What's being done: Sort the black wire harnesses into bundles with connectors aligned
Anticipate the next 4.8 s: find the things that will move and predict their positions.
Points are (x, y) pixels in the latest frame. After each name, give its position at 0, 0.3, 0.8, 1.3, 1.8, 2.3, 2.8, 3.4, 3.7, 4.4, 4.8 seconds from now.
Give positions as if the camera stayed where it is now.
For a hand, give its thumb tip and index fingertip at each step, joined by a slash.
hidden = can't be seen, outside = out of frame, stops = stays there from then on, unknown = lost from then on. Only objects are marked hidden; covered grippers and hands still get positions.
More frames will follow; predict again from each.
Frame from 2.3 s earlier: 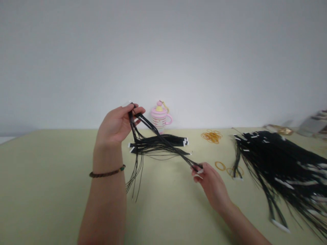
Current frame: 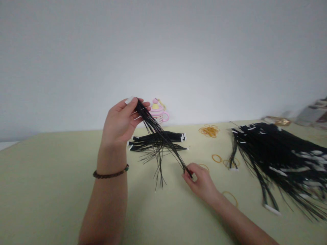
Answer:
black wire harness with white connectors: (155, 129) (146, 130) (142, 133) (144, 131) (144, 131) (148, 131) (156, 134) (163, 136) (163, 138) (164, 144) (181, 153)
left hand: (137, 99)/(141, 102) (118, 98)/(124, 99) (109, 100)/(115, 100) (115, 99)/(120, 100) (121, 101)/(125, 102) (128, 101)/(135, 102) (146, 108)/(151, 108) (151, 114)/(155, 115) (154, 115)/(157, 115) (166, 121)/(168, 120) (183, 131)/(187, 133)
right hand: (186, 174)/(188, 178) (185, 172)/(189, 176) (185, 177)/(187, 176) (186, 178)/(188, 176) (189, 174)/(190, 173) (186, 169)/(187, 172) (185, 171)/(185, 171) (191, 160)/(192, 167) (192, 161)/(191, 156) (197, 158)/(194, 155) (204, 139)/(204, 143)

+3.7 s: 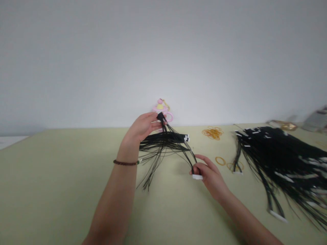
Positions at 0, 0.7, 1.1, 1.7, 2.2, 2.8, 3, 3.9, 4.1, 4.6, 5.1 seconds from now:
black wire harness with white connectors: (168, 137) (169, 144) (186, 153) (184, 167) (178, 157) (165, 142) (159, 136) (160, 135) (160, 137) (162, 138) (160, 151)
left hand: (159, 114)/(163, 115) (171, 121)/(174, 121) (189, 132)/(192, 134) (190, 135)/(196, 131) (180, 128)/(182, 122) (153, 119)/(154, 117) (145, 120)/(146, 117) (146, 127)/(148, 120) (147, 128)/(150, 120) (152, 128)/(151, 128) (152, 138)/(150, 141)
right hand: (196, 162)/(195, 157) (202, 159)/(198, 156) (209, 140)/(209, 145) (213, 126)/(215, 131) (218, 121)/(218, 127) (225, 121)/(227, 123) (230, 120)/(233, 122) (239, 116)/(240, 120) (237, 118)/(239, 121) (237, 118)/(237, 122) (232, 119)/(232, 121)

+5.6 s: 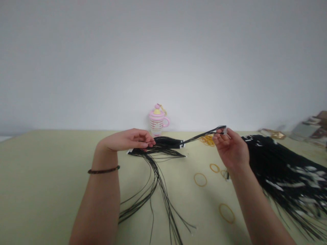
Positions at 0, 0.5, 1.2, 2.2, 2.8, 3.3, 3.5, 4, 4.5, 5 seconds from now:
black wire harness with white connectors: (155, 161) (157, 159) (167, 156) (181, 171) (177, 164) (176, 170) (179, 175) (179, 176) (182, 165) (176, 141)
left hand: (149, 147)/(151, 146) (141, 153)/(146, 148) (172, 131)/(169, 134) (190, 140)/(186, 141) (182, 133)/(178, 132) (189, 136)/(186, 137) (195, 139)/(194, 144) (194, 141)/(194, 146) (187, 133)/(186, 136) (162, 115)/(167, 117)
right hand: (228, 129)/(224, 129) (237, 125)/(235, 127) (216, 129)/(213, 133) (204, 135)/(201, 140) (212, 132)/(211, 137) (206, 135)/(204, 140) (203, 138)/(201, 141) (201, 138)/(200, 142) (217, 131)/(216, 135) (247, 125)/(249, 124)

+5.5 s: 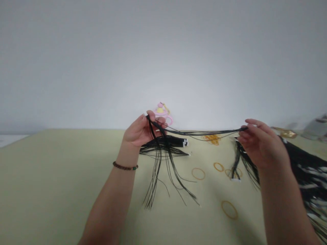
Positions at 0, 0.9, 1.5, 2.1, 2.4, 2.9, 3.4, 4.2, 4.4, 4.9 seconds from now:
black wire harness with white connectors: (167, 135) (166, 147) (184, 164) (185, 160) (187, 163) (187, 162) (185, 167) (185, 173) (185, 173) (183, 169)
left hand: (149, 117)/(152, 121) (145, 131)/(154, 129) (198, 135)/(198, 142) (201, 137)/(200, 132) (201, 133)/(196, 128) (201, 134)/(195, 127) (200, 133)/(195, 125) (200, 134)/(194, 127) (200, 134)/(193, 127) (200, 136)/(196, 135)
right hand: (245, 126)/(247, 121) (246, 124)/(247, 119) (214, 134)/(214, 137) (212, 133)/(209, 135) (217, 131)/(214, 135) (217, 129)/(217, 133) (212, 129)/(214, 138) (208, 130)/(208, 136) (208, 130)/(208, 137) (207, 132)/(209, 139)

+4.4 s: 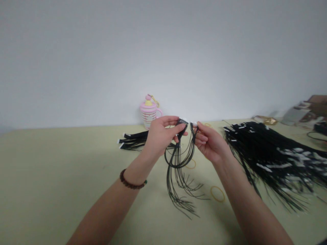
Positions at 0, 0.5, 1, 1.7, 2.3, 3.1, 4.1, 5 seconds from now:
black wire harness with white connectors: (174, 165) (171, 162) (166, 162) (170, 170) (169, 173) (168, 167) (159, 158) (162, 163)
left hand: (187, 125)/(181, 119) (187, 127)/(183, 127) (176, 129)/(175, 127) (189, 133)/(182, 141) (183, 137)/(180, 140) (188, 132)/(185, 136) (182, 135)/(183, 137) (188, 135)/(183, 136)
right hand: (196, 121)/(196, 128) (194, 123)/(196, 129) (196, 123)/(197, 130) (192, 127)/(187, 129) (190, 129)/(183, 128) (192, 126)/(188, 125) (186, 133)/(184, 129) (188, 131)/(186, 127)

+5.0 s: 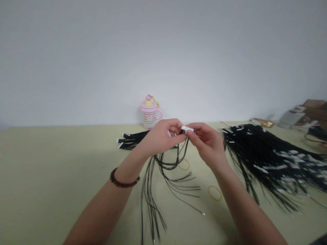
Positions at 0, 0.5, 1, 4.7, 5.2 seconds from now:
black wire harness with white connectors: (161, 163) (160, 157) (158, 160) (129, 215) (129, 215)
black wire harness with white connectors: hidden hidden hidden (316, 77) (257, 166)
left hand: (188, 136)/(183, 137) (187, 130)/(184, 126) (183, 136)/(184, 137) (220, 183)/(210, 148) (232, 166)/(231, 157)

